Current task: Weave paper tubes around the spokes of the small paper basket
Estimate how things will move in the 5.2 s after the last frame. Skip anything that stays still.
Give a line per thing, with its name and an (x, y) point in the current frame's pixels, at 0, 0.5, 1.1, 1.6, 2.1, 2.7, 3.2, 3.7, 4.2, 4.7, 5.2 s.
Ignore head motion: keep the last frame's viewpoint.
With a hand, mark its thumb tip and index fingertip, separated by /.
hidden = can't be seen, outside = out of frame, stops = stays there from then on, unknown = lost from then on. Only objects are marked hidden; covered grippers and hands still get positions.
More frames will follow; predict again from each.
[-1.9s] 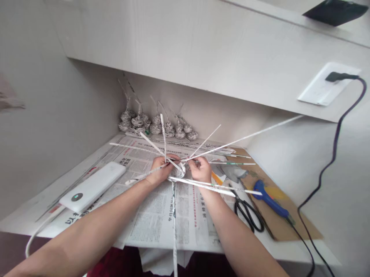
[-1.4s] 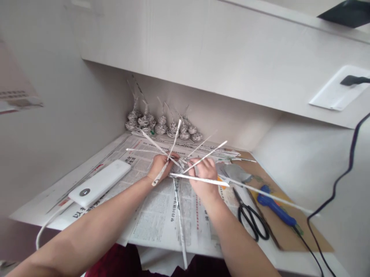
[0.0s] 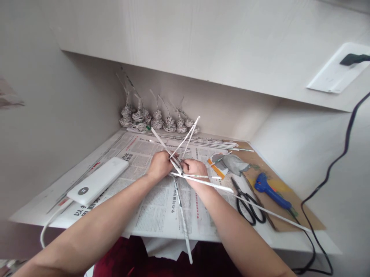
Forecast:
small woven paper basket with spokes: (177, 168) (176, 168) (174, 173) (172, 175) (172, 175) (172, 175) (171, 172) (170, 173) (172, 171) (176, 169) (178, 168)
left hand: (174, 159)/(178, 156) (176, 163)/(180, 157) (174, 166)/(179, 160) (176, 169)/(181, 166) (179, 165)/(178, 166) (176, 168)/(179, 166) (173, 166)/(176, 164) (174, 166)/(174, 166) (175, 162)/(175, 161) (180, 160)/(178, 158) (180, 157)/(179, 156)
right hand: (183, 163)/(182, 167) (187, 165)/(185, 169) (185, 168)/(186, 173) (184, 169)/(183, 173) (183, 168)/(185, 174) (184, 167)/(184, 167) (187, 168)/(179, 167) (177, 164)/(176, 165) (176, 168)/(178, 166) (188, 157)/(191, 154) (196, 151)/(201, 151)

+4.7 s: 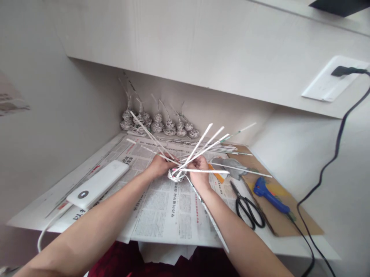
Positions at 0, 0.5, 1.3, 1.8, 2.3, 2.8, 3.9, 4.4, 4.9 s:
small woven paper basket with spokes: (176, 172) (178, 172) (173, 171) (174, 174) (174, 175) (174, 175) (174, 177) stops
left hand: (180, 164)/(178, 162) (180, 161)/(179, 160) (175, 161)/(176, 160) (177, 164)/(178, 164) (178, 164)/(179, 165) (178, 164)/(179, 166) (178, 164)/(177, 168) (177, 169)/(177, 169) (181, 168)/(181, 171)
right hand: (188, 161)/(191, 158) (196, 155)/(201, 155) (191, 161)/(188, 161) (188, 168)/(185, 166) (186, 172)/(184, 173) (189, 170)/(187, 173) (186, 172)/(183, 172) (185, 174)/(183, 175) (184, 173)/(182, 171)

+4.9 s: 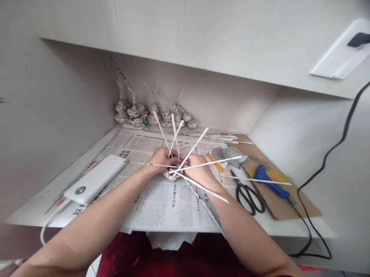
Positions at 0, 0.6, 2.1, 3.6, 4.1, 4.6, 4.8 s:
right hand: (184, 164)/(182, 163) (186, 163)/(184, 162) (186, 163)/(185, 163) (193, 168)/(188, 167) (187, 165)/(187, 168) stops

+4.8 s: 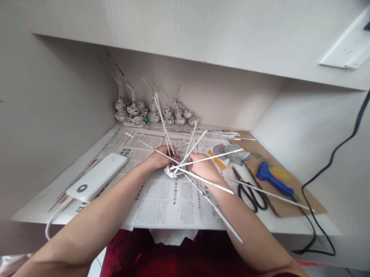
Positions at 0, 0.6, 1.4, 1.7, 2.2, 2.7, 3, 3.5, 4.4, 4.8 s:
left hand: (182, 162)/(179, 158) (181, 162)/(180, 159) (180, 160)/(181, 160) (176, 156)/(175, 157) (178, 156)/(177, 155) (178, 158)/(179, 157) (178, 159)/(179, 156) (178, 157)/(178, 155) (176, 155)/(177, 153) (175, 154)/(178, 154)
right hand: (187, 163)/(187, 165) (185, 159)/(183, 160) (179, 159)/(177, 156) (168, 172)/(172, 157) (185, 158)/(184, 155) (187, 162)/(185, 162) (187, 156)/(184, 160) (184, 157)/(186, 155) (183, 153)/(188, 147) (183, 155)/(182, 142)

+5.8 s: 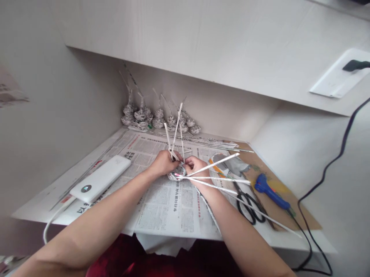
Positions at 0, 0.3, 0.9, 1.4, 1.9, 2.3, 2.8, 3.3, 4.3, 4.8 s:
small woven paper basket with spokes: (176, 172) (176, 173) (178, 173) (179, 174) (178, 177) (176, 177) (175, 176) (175, 162) (183, 171) (181, 168)
left hand: (178, 162)/(183, 162) (184, 161)/(184, 161) (183, 161)/(183, 161) (176, 174)/(185, 160) (179, 168)/(183, 165) (184, 169)/(185, 167) (182, 168)/(181, 166) (179, 152)/(177, 150) (185, 160)/(185, 160) (181, 156)/(183, 155)
right hand: (185, 165)/(184, 164) (186, 166)/(185, 160) (186, 167)/(185, 167) (188, 168)/(185, 169) (186, 170)/(183, 169) (185, 171)/(182, 170) (186, 171)/(183, 168) (188, 158)/(186, 156) (202, 148)/(205, 149) (188, 155)/(191, 159)

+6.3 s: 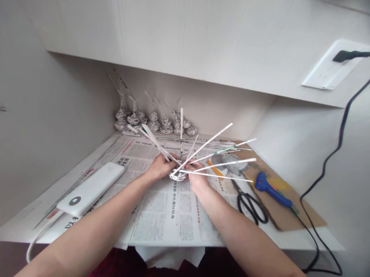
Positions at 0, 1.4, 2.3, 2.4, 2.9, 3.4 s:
right hand: (182, 162)/(183, 163) (181, 164)/(181, 163) (180, 169)/(182, 157) (179, 168)/(183, 159) (183, 162)/(185, 159) (189, 155)/(191, 156)

